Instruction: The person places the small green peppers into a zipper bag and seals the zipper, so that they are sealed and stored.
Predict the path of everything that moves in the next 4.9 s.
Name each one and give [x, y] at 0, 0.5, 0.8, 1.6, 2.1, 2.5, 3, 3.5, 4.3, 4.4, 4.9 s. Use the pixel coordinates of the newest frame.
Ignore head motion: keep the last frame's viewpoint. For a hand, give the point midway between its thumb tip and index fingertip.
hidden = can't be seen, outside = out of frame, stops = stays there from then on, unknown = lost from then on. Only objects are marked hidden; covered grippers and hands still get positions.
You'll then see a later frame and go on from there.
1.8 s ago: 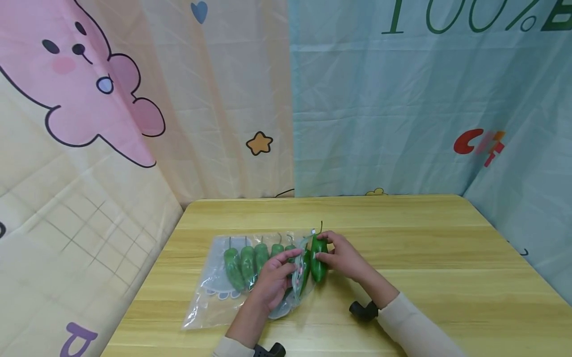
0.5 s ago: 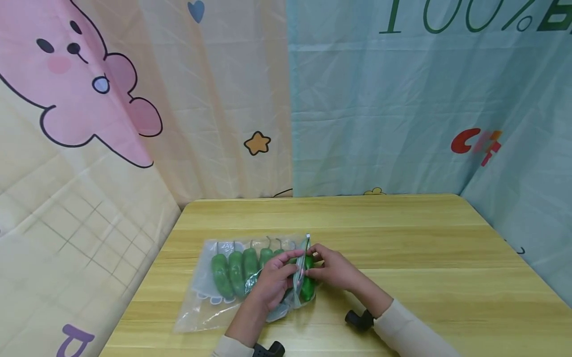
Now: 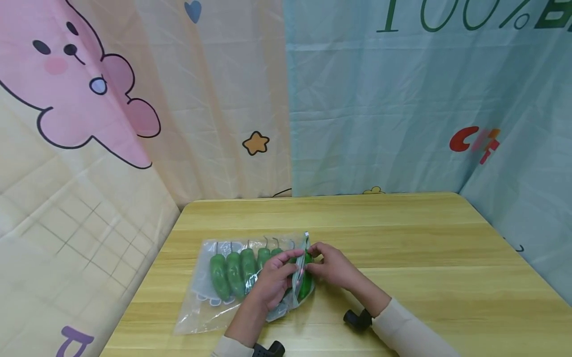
left hand: [300, 262] [302, 262] [302, 262] [301, 264] [310, 274] [316, 281] [319, 290] [317, 287] [296, 222] [297, 222] [300, 234]
right hand: [304, 262] [307, 255] [308, 257] [316, 248] [317, 237] [311, 232] [306, 233] stops

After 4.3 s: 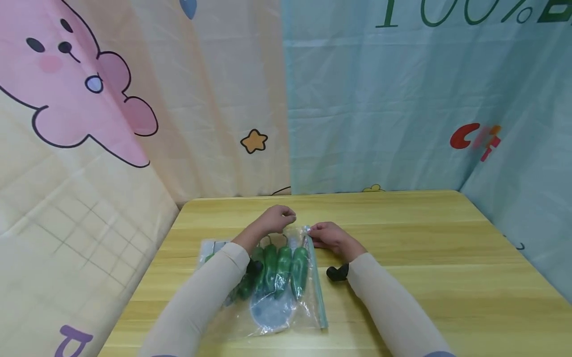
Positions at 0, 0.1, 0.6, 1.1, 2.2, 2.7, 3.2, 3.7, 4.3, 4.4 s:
left hand: [294, 221] [295, 221] [299, 233] stops

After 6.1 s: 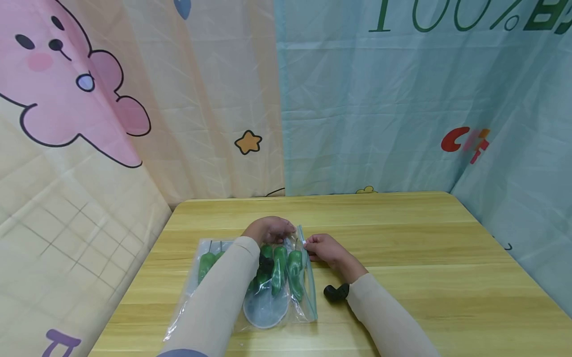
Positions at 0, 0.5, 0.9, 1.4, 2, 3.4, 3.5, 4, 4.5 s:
right hand: [302, 248] [303, 249] [303, 250] [303, 252] [304, 253] stops

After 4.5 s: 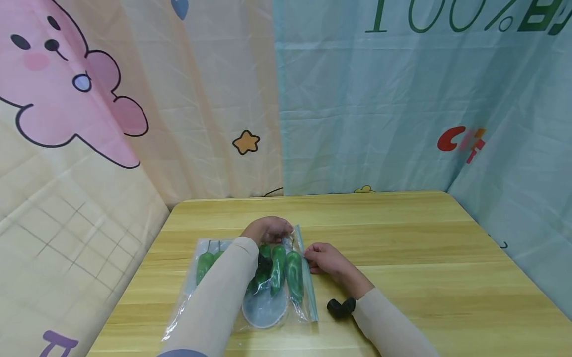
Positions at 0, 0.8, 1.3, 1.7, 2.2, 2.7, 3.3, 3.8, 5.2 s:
right hand: [302, 258] [303, 260] [303, 263] [303, 265] [303, 268] [304, 271] [305, 275] [305, 277] unknown

